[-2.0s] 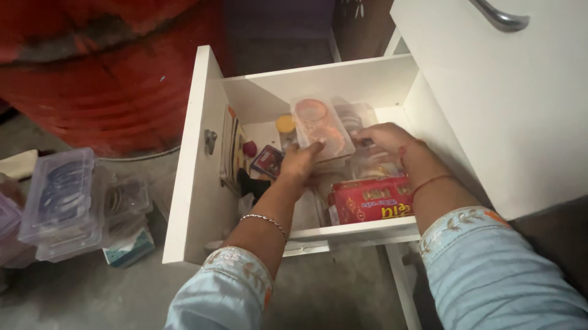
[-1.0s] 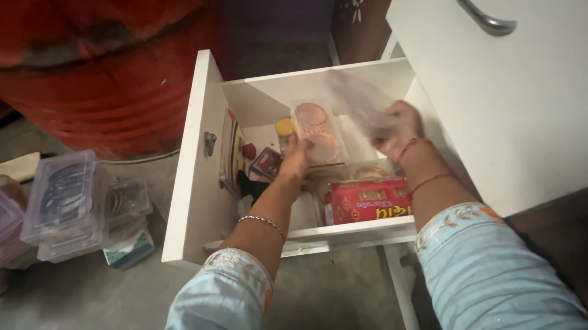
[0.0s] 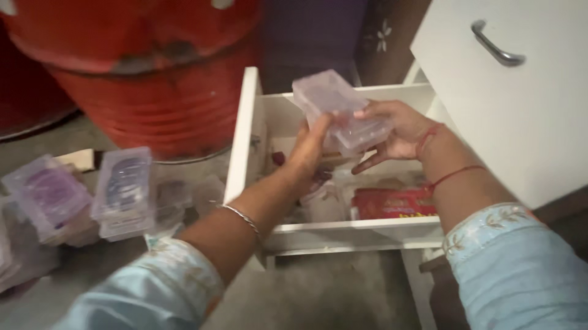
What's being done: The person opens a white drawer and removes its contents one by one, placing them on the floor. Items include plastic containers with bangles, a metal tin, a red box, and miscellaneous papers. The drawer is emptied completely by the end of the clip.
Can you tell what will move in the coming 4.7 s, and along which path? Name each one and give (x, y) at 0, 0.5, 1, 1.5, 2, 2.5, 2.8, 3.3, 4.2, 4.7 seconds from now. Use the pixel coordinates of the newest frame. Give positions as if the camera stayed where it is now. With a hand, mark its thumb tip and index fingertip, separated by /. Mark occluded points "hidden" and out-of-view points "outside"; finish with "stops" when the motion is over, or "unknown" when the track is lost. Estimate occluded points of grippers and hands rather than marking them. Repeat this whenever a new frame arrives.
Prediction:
clear box of orange bangles: (333, 145) (105, 149) outside outside outside outside outside outside hidden hidden
clear pinkish box of dark bangles: (340, 110) (123, 75) outside outside outside outside outside outside hidden hidden
left hand: (331, 114)/(316, 118) (138, 80)/(171, 85) outside outside outside outside outside (69, 135)/(68, 125) (343, 169)/(335, 167) (324, 172)/(322, 172)
right hand: (361, 113)/(342, 114) (155, 76)/(152, 76) outside outside outside outside outside (91, 129)/(100, 114) (348, 156)/(359, 144) (350, 154)/(354, 155)

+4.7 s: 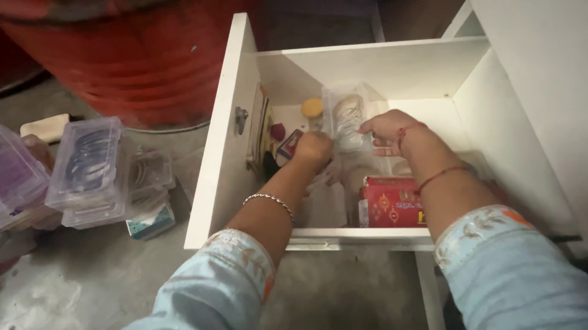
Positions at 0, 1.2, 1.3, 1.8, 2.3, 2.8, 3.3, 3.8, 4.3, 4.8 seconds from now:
clear box of silver bangles: (349, 121) (330, 128) (330, 125) (331, 124) (342, 130) (338, 139) (343, 136) (356, 129) (355, 130) (362, 123)
left hand: (327, 146)/(325, 146) (301, 118)/(305, 132) (302, 117)/(305, 129) (301, 116)/(308, 127) (329, 137)/(308, 111) (317, 135)/(303, 118) (319, 134)/(305, 122) (322, 145)/(315, 119) (327, 147)/(317, 117) (334, 144)/(329, 112)
right hand: (358, 129)/(363, 130) (355, 149)/(347, 121) (355, 149)/(347, 119) (350, 156)/(348, 125) (374, 144)/(364, 116) (366, 131)/(366, 115) (374, 129)/(372, 107) (394, 104)/(381, 107) (387, 111)/(380, 113) (402, 99)/(396, 99)

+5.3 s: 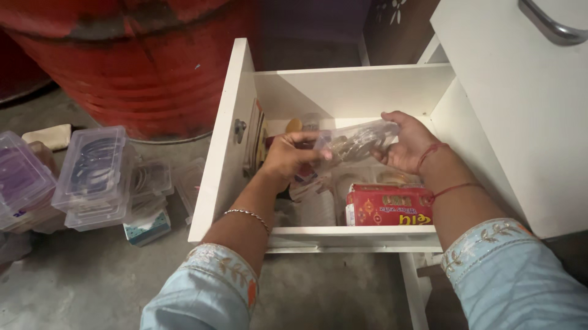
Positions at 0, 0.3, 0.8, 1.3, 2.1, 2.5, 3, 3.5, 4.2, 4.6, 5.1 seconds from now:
clear box of silver bangles: (356, 142) (357, 143) (355, 140) (350, 140) (352, 135) (332, 98) (91, 111) (77, 146) (41, 165) stops
left hand: (329, 157)/(325, 139) (328, 147)/(333, 135) (326, 139)/(324, 120) (328, 140)/(326, 118) (323, 142)/(315, 119) (293, 116)/(284, 75) outside (18, 168)/outside (175, 137)/(178, 119) (338, 184)/(334, 168) (337, 189)/(319, 173)
right hand: (385, 113)/(377, 124) (383, 111)/(376, 130) (380, 114)/(382, 123) (380, 117)/(377, 123) (384, 116)/(386, 115) (371, 87)/(377, 80) (104, 107)/(131, 91) (94, 166)/(87, 132) (196, 135)/(204, 121) (347, 184)/(342, 160) (359, 180)/(359, 164)

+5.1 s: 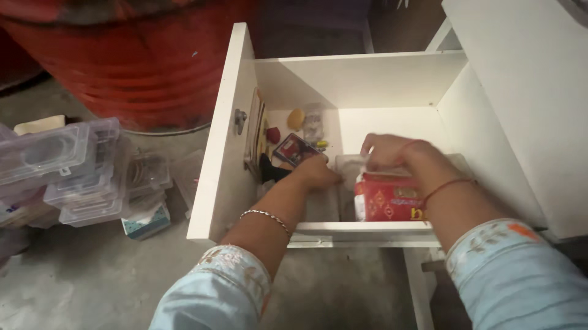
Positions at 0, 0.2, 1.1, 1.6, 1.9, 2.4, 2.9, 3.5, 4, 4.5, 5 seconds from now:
clear box of thin pale bangles: (350, 172) (351, 151) (319, 126) (331, 121) (310, 117) (341, 143) (331, 131) (324, 110) (330, 65) outside outside
clear box of gold bangles: (400, 163) (400, 163) (388, 148) (372, 122) (338, 124) (337, 156) (325, 145) (345, 144) (344, 121) (9, 121) outside
clear box of blue-grey bangles: hidden hidden hidden hidden hidden (432, 164) (393, 170) (377, 116) (354, 136) outside outside
left hand: (342, 179)/(324, 163) (340, 169)/(326, 142) (308, 131)/(296, 118) (308, 122)/(301, 120) (307, 115)/(291, 116) (338, 140)/(303, 115) (325, 129)/(306, 127) (314, 111)/(312, 103) (321, 62)/(328, 69) (98, 21)/(143, 42) outside
right hand: (366, 170)/(366, 154) (362, 137)/(363, 130) (392, 123)/(395, 121) (391, 117)/(384, 117) (372, 121)/(372, 111) (408, 156)/(419, 153) (401, 164)/(399, 143) (379, 110)/(390, 101) (366, 52)/(356, 62) outside/(112, 16) outside

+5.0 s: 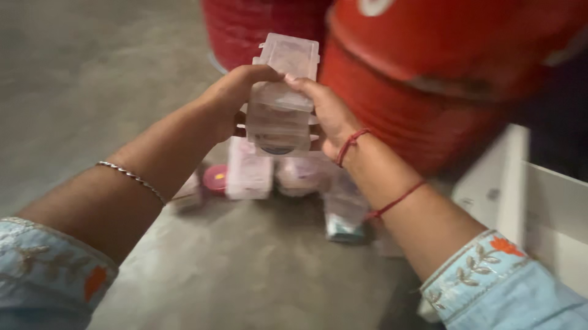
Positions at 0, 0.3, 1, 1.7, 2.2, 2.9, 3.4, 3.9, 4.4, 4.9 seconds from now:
clear box of thin pale bangles: (287, 72) (187, 87) (184, 127) (165, 129) stops
clear box of gold bangles: (279, 119) (186, 131) (183, 157) (163, 159) stops
clear box of blue-grey bangles: (278, 142) (191, 150) (185, 168) (162, 171) stops
small flat white box: hidden hidden hidden hidden hidden hidden hidden (534, 293) (535, 265) (541, 264)
left hand: (276, 74)/(282, 83) (181, 95)/(192, 103) (184, 128)/(166, 104) (371, 129)/(367, 117) (578, 282)/(565, 254) outside/(518, 308) (549, 264)/(527, 254) (542, 265)/(535, 242) (538, 259)/(537, 245) outside
right hand: (291, 76)/(281, 85) (190, 95)/(196, 101) (199, 133)/(222, 121) (369, 139)/(373, 122) (572, 280)/(567, 262) outside outside (578, 291)/(584, 275) outside outside

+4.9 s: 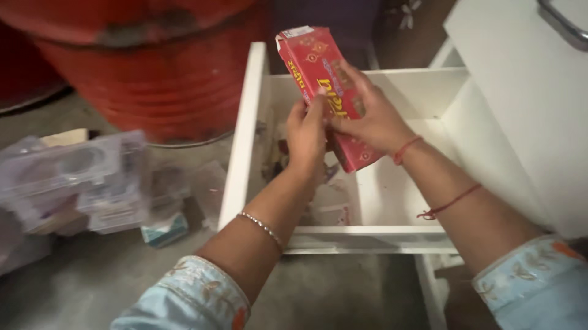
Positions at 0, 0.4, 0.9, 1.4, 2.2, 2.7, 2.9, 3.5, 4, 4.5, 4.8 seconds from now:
red cardboard box with yellow lettering: (329, 97) (179, 79) (54, 146) (52, 163) stops
knotted plastic bag of bangles: hidden hidden hidden hidden hidden (354, 155) (348, 142) (306, 121) (307, 123) (302, 118) (313, 120)
small flat white box: (332, 151) (333, 148) (335, 145) (335, 145) (335, 145) (357, 164) (366, 171) (320, 153) (322, 151) (341, 136) (352, 130)
small red and blue packet: (311, 165) (311, 165) (311, 165) (311, 165) (311, 165) (311, 165) (311, 165) (311, 165) (311, 165) (371, 158) (362, 162)
left hand: (315, 98)/(323, 103) (160, 68)/(176, 72) (63, 150)/(62, 151) (108, 128)/(97, 112) (314, 173)/(310, 160) (344, 184)/(327, 145) (353, 162)/(322, 125) (312, 136)/(274, 123) (313, 139)/(284, 125) (308, 128)/(313, 134) (325, 127)/(325, 122)
right hand: (326, 122)/(341, 63) (211, 101)/(206, 60) (102, 155)/(94, 132) (127, 119)/(122, 105) (298, 226)/(287, 202) (364, 156)/(361, 149) (365, 140)/(357, 128) (334, 131)/(337, 112) (340, 179)/(328, 149) (356, 130)/(354, 126) (349, 104)/(334, 111)

